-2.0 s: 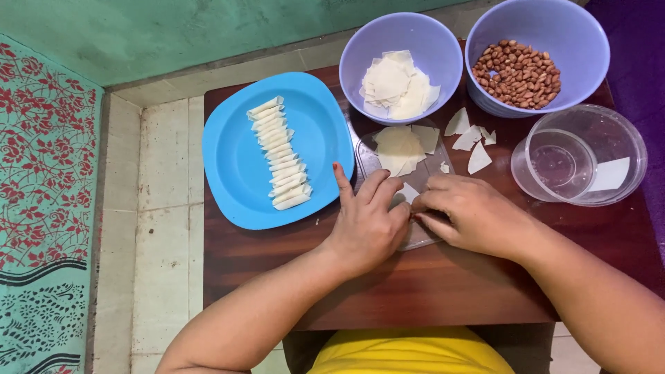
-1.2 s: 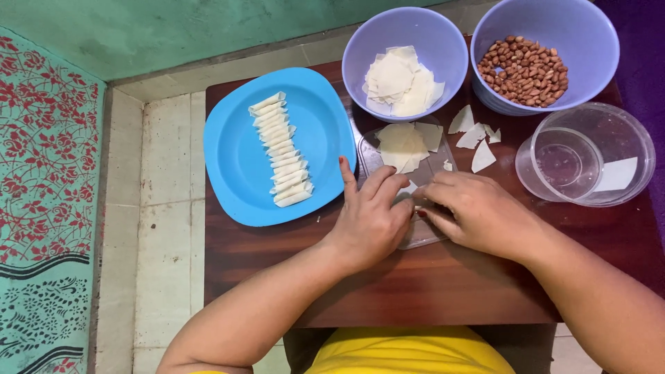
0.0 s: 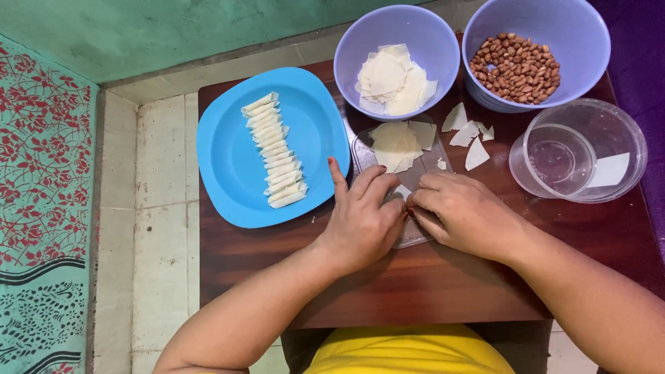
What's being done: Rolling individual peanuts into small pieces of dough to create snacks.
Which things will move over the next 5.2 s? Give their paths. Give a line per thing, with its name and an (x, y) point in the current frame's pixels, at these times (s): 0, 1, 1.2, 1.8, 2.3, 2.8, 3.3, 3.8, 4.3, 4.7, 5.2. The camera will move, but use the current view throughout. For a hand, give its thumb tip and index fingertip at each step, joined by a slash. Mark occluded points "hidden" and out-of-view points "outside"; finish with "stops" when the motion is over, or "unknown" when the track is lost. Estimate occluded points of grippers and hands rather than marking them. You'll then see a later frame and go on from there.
small white dough wrapper for a peanut roll: (404, 194) (403, 193) (404, 193) (402, 196) (403, 196) (405, 200) (405, 202) (409, 203) (399, 205) (399, 214) (412, 209)
left hand: (400, 206)/(399, 203) (401, 199)/(398, 201) (400, 197)/(396, 199) (400, 198)/(396, 199) (399, 198)/(396, 199) (403, 198)/(397, 199) (403, 201)/(397, 199) (400, 196)/(391, 198) (395, 208)/(391, 209) (393, 212)/(394, 218) (400, 219)/(409, 206)
right hand: (413, 210)/(425, 211) (423, 209)/(421, 209) (423, 207)/(421, 206) (414, 209)/(415, 204) (413, 204)/(417, 203) (414, 201)/(418, 202) (414, 204)/(415, 200) (413, 217)/(413, 202) (406, 210)/(402, 205) (406, 211)/(404, 212) (410, 208)/(411, 211)

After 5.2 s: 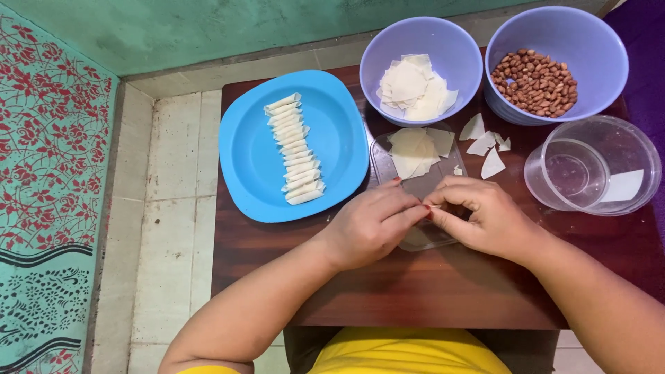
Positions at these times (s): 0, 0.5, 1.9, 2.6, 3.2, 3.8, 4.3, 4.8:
small white dough wrapper for a peanut roll: (429, 211) (421, 212) (303, 154) (299, 155) (298, 155) hidden hidden hidden
left hand: (418, 220)/(427, 208) (413, 215)/(418, 208) (300, 165)/(302, 161) (298, 163)/(299, 162) (295, 164)/(298, 162) (335, 163)/(334, 158) (363, 175)/(361, 172) (376, 183)/(373, 180)
right hand: (427, 210)/(428, 214) (426, 210)/(417, 214) (432, 211)/(424, 208) (436, 200)/(431, 199) (449, 182)/(442, 176) (427, 199)/(409, 185) (431, 203)/(409, 189) (441, 189)/(421, 170)

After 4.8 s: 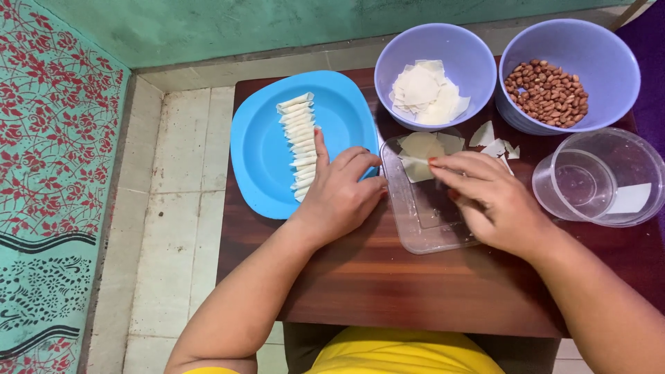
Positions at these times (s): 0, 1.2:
flat white dough wrapper: (418, 169) (434, 199)
left hand: (385, 185)/(382, 182) (449, 259)/(440, 214)
right hand: (450, 194)/(431, 174) (467, 186)/(453, 192)

